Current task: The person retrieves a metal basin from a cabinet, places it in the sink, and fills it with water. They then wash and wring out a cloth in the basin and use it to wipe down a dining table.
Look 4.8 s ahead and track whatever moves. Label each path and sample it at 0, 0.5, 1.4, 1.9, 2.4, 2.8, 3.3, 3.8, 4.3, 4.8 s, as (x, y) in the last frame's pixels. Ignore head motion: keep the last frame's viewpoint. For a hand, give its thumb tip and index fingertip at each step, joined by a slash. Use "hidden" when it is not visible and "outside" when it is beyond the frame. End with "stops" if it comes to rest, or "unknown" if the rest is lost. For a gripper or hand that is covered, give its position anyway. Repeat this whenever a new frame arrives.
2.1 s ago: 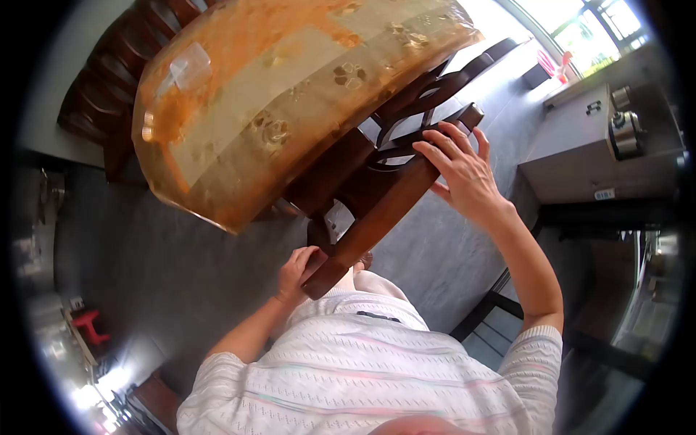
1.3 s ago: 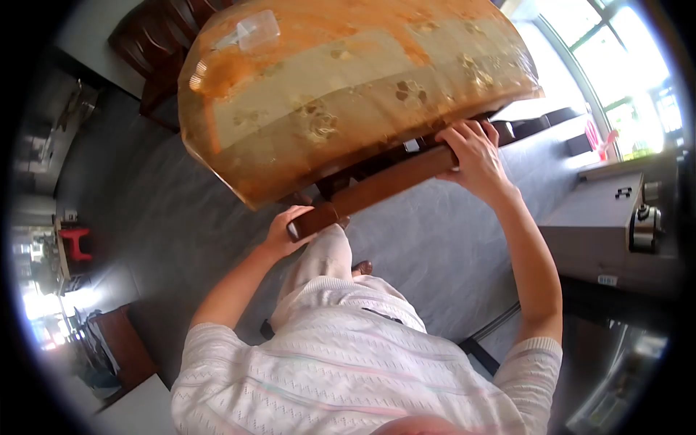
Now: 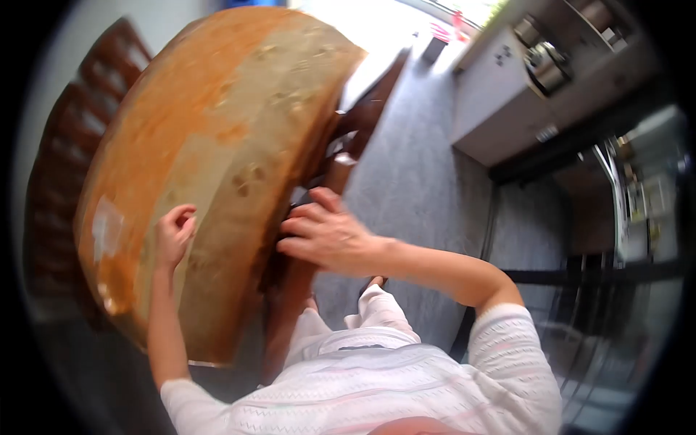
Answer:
black rice cooker lid: (533, 24) (533, 24) (533, 24) (533, 24) (540, 30) (541, 38) (561, 40) (567, 47) (542, 32) (540, 36)
left hand: (192, 219)/(193, 212) (551, 101)/(555, 92) (554, 21)/(555, 19) (471, 21)/(471, 19) (429, 28)/(428, 29) (452, 20)/(451, 22) (464, 30)/(463, 31) (474, 31)/(473, 32) (475, 32)/(474, 32) (469, 29)/(467, 30)
right hand: (317, 263)/(287, 245) (587, 177)/(589, 168) (571, 56)/(571, 53) (548, 25)/(546, 24) (530, 24)/(536, 21) (528, 25)/(536, 24) (549, 16)/(555, 21) (557, 23)/(564, 27) (541, 17)/(548, 17) (529, 20)/(537, 21)

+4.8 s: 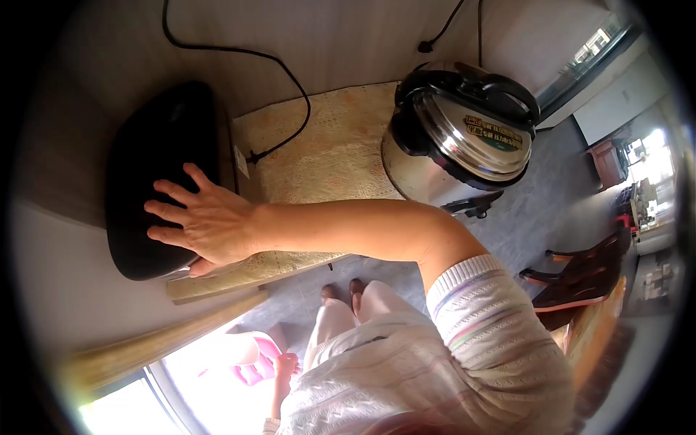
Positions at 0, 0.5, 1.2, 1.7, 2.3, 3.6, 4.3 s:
left hand: (295, 357)/(297, 357) (288, 334)/(290, 337) (409, 273)/(405, 278) (505, 219)/(501, 219) (485, 156)/(482, 158) (423, 58)/(425, 61) (380, 20)/(381, 22)
right hand: (192, 275)/(153, 233) (208, 290)/(170, 252) (522, 269)/(518, 260) (540, 181)/(536, 172) (544, 155)/(540, 154) (472, 32)/(469, 34) (430, 2)/(429, 4)

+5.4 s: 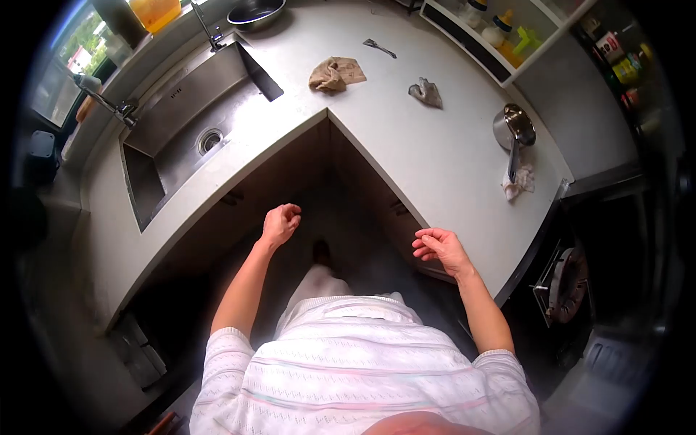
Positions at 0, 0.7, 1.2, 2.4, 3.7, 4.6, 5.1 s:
small metal utensil: (380, 48) (379, 46) (435, 29) (454, 15) hidden hidden hidden
gray scouring cloth: (425, 94) (425, 94) (425, 94) (425, 94) (425, 115) (246, 109) (246, 109)
left hand: (296, 216)/(297, 210) (272, 110)/(274, 97) (274, 110)/(273, 96) (273, 109)/(273, 97) (273, 109)/(273, 96) (186, 161)/(184, 152) (140, 200)/(138, 193)
right hand: (424, 237)/(417, 235) (386, 49)/(383, 43) (423, 32)/(422, 30) (452, 20)/(451, 19) (423, 96)/(422, 92) (299, 64)/(304, 57) (332, 73)/(339, 68)

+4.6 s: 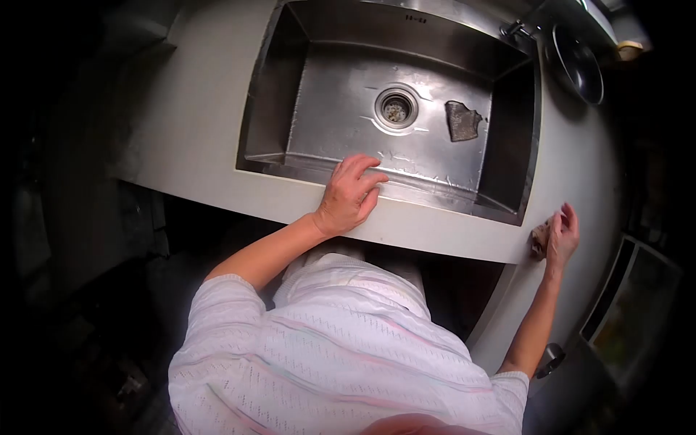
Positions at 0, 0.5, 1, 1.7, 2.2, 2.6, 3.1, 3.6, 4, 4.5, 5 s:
brown cloth: (541, 239) (549, 234) (508, 228) (243, 49) (172, 128) (236, 16) (298, 105) (380, 131) (362, 159) (219, 109) (214, 113)
clear plastic bag: hidden (107, 161) (107, 161) (119, 142) (107, 215) (135, 216) stops
white cloth with blue trim: hidden hidden hidden hidden (110, 143) (111, 142) (169, 119) (275, 30) (367, 122) (209, 97) (198, 109)
left hand: (374, 190)/(383, 180) (261, 147)/(263, 137) (182, 174)/(176, 163) (126, 158)/(126, 154) (90, 223)/(89, 221) (119, 150)/(110, 145) (180, 128)/(174, 111) (282, 41)/(288, 28) (367, 152)/(372, 106) (207, 107)/(205, 82) (439, 327)/(459, 322)
right hand: (554, 213)/(562, 204) (552, 240)/(558, 234) (496, 247)/(503, 233) (247, 75)/(236, 59) (173, 158)/(162, 148) (232, 38)/(233, 22) (298, 91)/(297, 89) (392, 119)/(384, 113) (381, 127)/(358, 120) (401, 275)/(395, 264) (404, 315)/(399, 306)

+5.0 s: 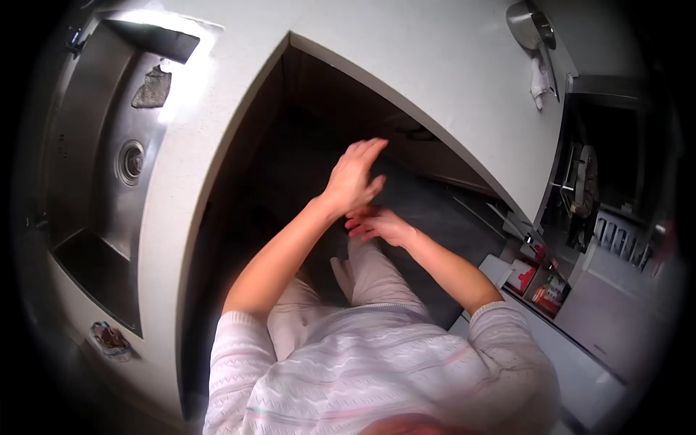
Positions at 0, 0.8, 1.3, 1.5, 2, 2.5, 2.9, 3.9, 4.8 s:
brown cabinet door: (348, 103) (257, 156) (226, 151) (230, 157) (227, 150) (252, 137) (316, 128) hidden hidden
large steel basin: hidden hidden (374, 92) (383, 94) (381, 101) (339, 165) (417, 244) (198, 269) (96, 203)
left hand: (380, 176)/(383, 140) (259, 211)/(248, 204) (228, 216)/(215, 204) (221, 215)/(209, 206) (224, 208)/(210, 200) (242, 204)/(233, 197) (347, 208)/(346, 189) (149, 320)/(136, 285) (94, 249)/(84, 260)
right hand: (356, 215)/(348, 214) (349, 117)/(345, 120) (350, 114)/(349, 113) (358, 121)/(360, 115) (361, 110)/(367, 107) (362, 207)/(365, 197) (446, 292)/(448, 284) (378, 322)/(356, 328) (532, 63)/(538, 61)

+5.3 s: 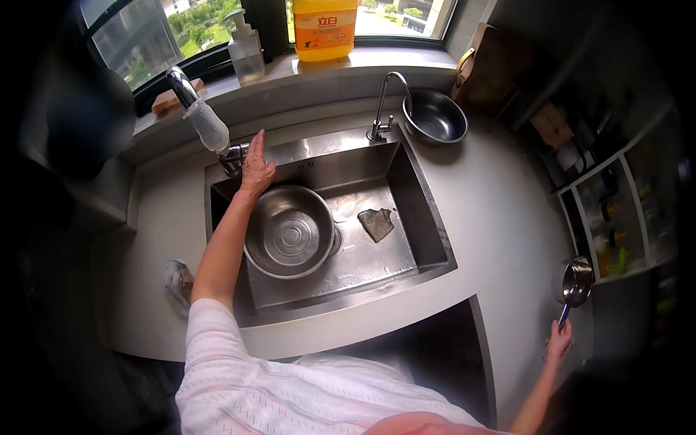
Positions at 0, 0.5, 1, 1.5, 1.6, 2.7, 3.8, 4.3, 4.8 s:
small steel saucepan: (576, 282) (397, 205) (302, 218) (373, 271) (404, 269) (89, 362) (50, 203) hidden hidden
left hand: (268, 161)/(259, 128) (264, 202)/(261, 167) (253, 242)/(255, 216) (272, 273)/(279, 253) (286, 275)/(295, 255) (173, 307)/(161, 293) unknown
right hand: (556, 321)/(563, 317) (426, 267)/(436, 248) (353, 265)/(357, 245) (357, 279)/(351, 286) (380, 288)/(365, 291) (206, 305)/(196, 317) (275, 331)/(275, 324) (505, 337)/(506, 332) (560, 348)/(563, 347)

